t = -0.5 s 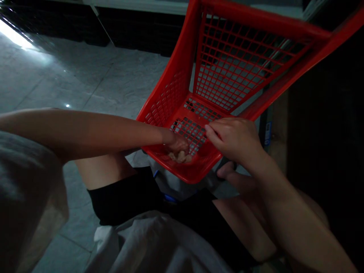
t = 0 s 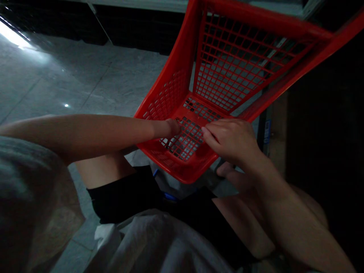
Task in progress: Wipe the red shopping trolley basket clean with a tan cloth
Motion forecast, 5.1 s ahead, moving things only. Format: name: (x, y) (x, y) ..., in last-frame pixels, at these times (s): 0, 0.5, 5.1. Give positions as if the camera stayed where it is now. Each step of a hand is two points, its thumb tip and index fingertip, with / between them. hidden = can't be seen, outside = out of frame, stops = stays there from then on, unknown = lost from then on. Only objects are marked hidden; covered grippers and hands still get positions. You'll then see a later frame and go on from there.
red shopping trolley: (208, 95) (211, 85) (198, 91)
tan cloth: (172, 135) (183, 153) (224, 119)
left hand: (180, 136)/(177, 136) (186, 152)/(190, 151) (171, 89)/(178, 95)
right hand: (203, 128)/(206, 137) (216, 120)/(216, 132) (227, 114)/(228, 119)

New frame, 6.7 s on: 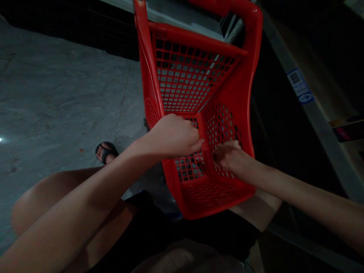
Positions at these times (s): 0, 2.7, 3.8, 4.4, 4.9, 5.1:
red shopping trolley: (196, 110) (199, 129) (201, 126) (190, 123) (187, 125) (185, 128)
tan cloth: hidden (206, 110) (238, 44) (197, 41) (197, 81) (197, 92)
left hand: (200, 139)/(187, 140) (197, 138)/(186, 145) (180, 102)/(167, 119) (168, 105)/(155, 123) (164, 104)/(150, 123) (164, 106)/(151, 124)

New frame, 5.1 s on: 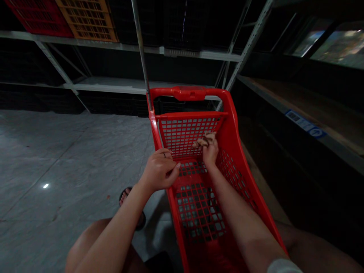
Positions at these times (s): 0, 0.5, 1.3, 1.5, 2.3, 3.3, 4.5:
red shopping trolley: (196, 178) (200, 178) (203, 178) (204, 181) (206, 178) (204, 176) (203, 176)
tan cloth: (205, 140) (204, 145) (217, 141) (206, 161) (195, 154) (192, 160) (221, 123)
right hand: (207, 144)/(203, 139) (206, 150)/(205, 141) (208, 148)/(208, 142) (202, 161)/(200, 159) (192, 161)/(187, 155) (180, 161)/(176, 160) (219, 128)/(221, 120)

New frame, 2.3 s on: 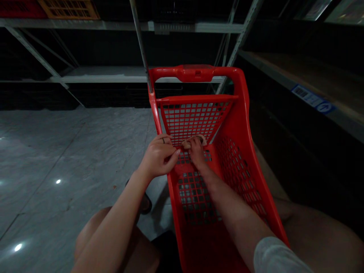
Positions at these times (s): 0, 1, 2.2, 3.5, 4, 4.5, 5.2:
tan cloth: (195, 142) (192, 147) (219, 106) hidden (201, 150) (184, 156) (169, 164)
left hand: (179, 151)/(169, 164) (177, 152)/(169, 165) (178, 151)/(170, 163) (178, 152)/(170, 163) (178, 150)/(170, 162) (176, 150)/(169, 163) (163, 167)/(166, 152)
right hand: (192, 148)/(186, 143) (180, 149)/(175, 149) (218, 111)/(219, 103) unknown

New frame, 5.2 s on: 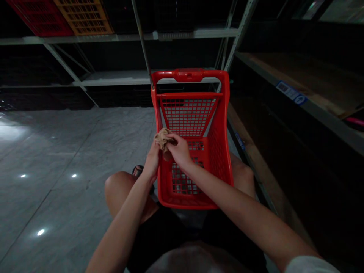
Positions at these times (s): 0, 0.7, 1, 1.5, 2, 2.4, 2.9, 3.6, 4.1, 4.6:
red shopping trolley: (192, 140) (191, 136) (193, 134) (193, 132) (192, 132) (195, 135) (195, 127) (196, 124) (193, 124) (194, 120)
tan cloth: (164, 140) (164, 160) (169, 163) (174, 189) (190, 193) (185, 204) (218, 180) (230, 158) (212, 183) (222, 163)
left hand: (159, 140)/(163, 133) (158, 141)/(160, 136) (160, 141)/(163, 136) (161, 140)/(163, 135) (158, 140)/(157, 132) (183, 176)/(190, 171) (189, 158)/(192, 154) (192, 154)/(195, 150) (188, 155)/(189, 151) (201, 152)/(200, 150)
right hand: (166, 146)/(163, 138) (158, 158)/(157, 155) (157, 165)/(157, 163) (165, 184)/(164, 185) (197, 194)/(193, 200) (182, 220)/(175, 216) (218, 184)/(217, 176) (224, 172)/(220, 168) (193, 184)/(185, 175) (216, 166)/(221, 151)

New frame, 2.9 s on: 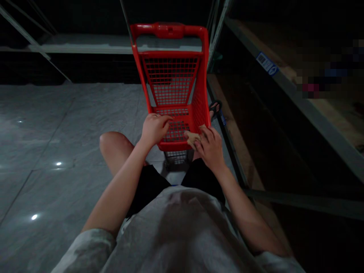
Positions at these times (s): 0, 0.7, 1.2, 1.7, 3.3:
red shopping trolley: (173, 91) (175, 88) (171, 88) (173, 84) (147, 84)
tan cloth: (193, 140) (206, 122) (189, 142) (198, 126) (188, 135)
left hand: (168, 122)/(172, 120) (172, 118)/(175, 117) (167, 119)/(170, 118) (179, 116)/(180, 117) (176, 123)/(177, 122)
right hand: (193, 142)/(193, 137) (200, 134)/(197, 132) (172, 143)/(165, 138) (193, 129)/(198, 116) (178, 139)/(181, 134)

